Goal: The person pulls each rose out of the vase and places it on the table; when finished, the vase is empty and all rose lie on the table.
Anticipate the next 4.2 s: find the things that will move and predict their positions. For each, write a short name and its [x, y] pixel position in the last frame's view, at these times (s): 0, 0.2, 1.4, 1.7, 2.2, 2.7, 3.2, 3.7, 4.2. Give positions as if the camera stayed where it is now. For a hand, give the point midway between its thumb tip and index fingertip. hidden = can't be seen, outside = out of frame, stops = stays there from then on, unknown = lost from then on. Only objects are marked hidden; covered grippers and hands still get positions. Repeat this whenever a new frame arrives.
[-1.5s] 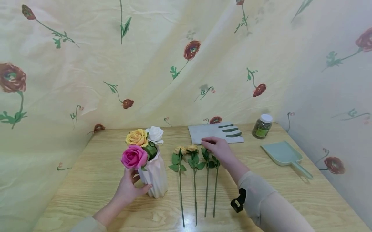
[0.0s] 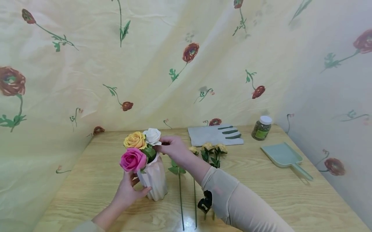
white rose: [152, 137] [152, 137] [160, 131] [168, 127] [186, 120] [208, 117] [230, 119] [234, 132] [239, 148]
right hand: [159, 147] [159, 146] [165, 126] [178, 123] [198, 113] [219, 106] [236, 109] [240, 121] [240, 136]

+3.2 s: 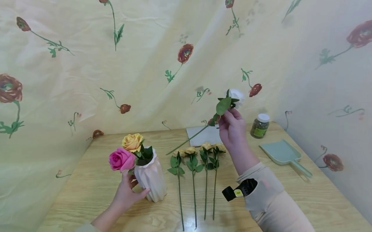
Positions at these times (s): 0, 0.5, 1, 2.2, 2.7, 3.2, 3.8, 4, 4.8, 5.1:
white rose: [218, 118] [220, 130] [225, 144] [226, 166] [226, 162] stops
right hand: [231, 107] [236, 120] [237, 135] [238, 154] [245, 152] [229, 135] [183, 138] [172, 143] [149, 150] [147, 151]

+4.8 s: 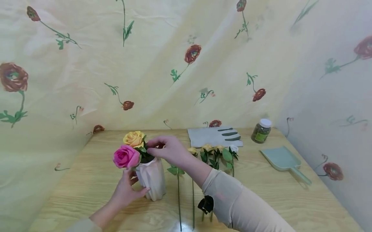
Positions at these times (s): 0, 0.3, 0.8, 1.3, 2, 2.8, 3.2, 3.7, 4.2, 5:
large yellow rose: [134, 140] [134, 140] [134, 140] [139, 137] [150, 131] [163, 128] [171, 125] [182, 120] [204, 117] [233, 124]
right hand: [152, 149] [150, 149] [150, 151] [154, 152] [157, 138] [168, 126] [178, 120] [195, 114] [220, 108] [242, 115]

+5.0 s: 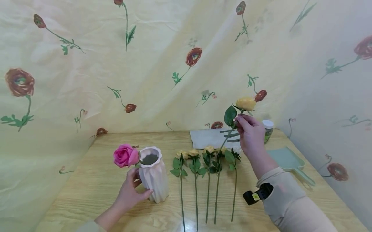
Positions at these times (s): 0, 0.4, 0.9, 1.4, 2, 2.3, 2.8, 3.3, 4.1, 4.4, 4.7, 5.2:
large yellow rose: [235, 124] [240, 138] [248, 153] [252, 163] [248, 169] [247, 170] [247, 172] [250, 167] stops
right hand: [244, 115] [247, 126] [257, 138] [259, 150] [254, 157] [253, 158] [257, 158] [253, 151] [210, 137] [191, 138] [172, 143] [153, 153]

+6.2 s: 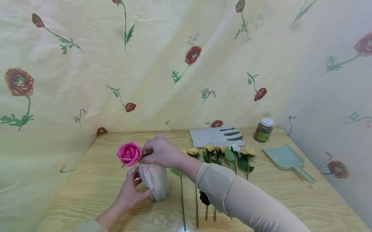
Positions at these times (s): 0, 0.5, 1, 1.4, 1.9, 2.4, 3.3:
pink rose: [130, 154] [139, 140] [150, 130] [165, 119] [186, 110] [212, 106] [247, 125]
right hand: [145, 161] [148, 150] [155, 136] [169, 121] [194, 106] [224, 99] [254, 118]

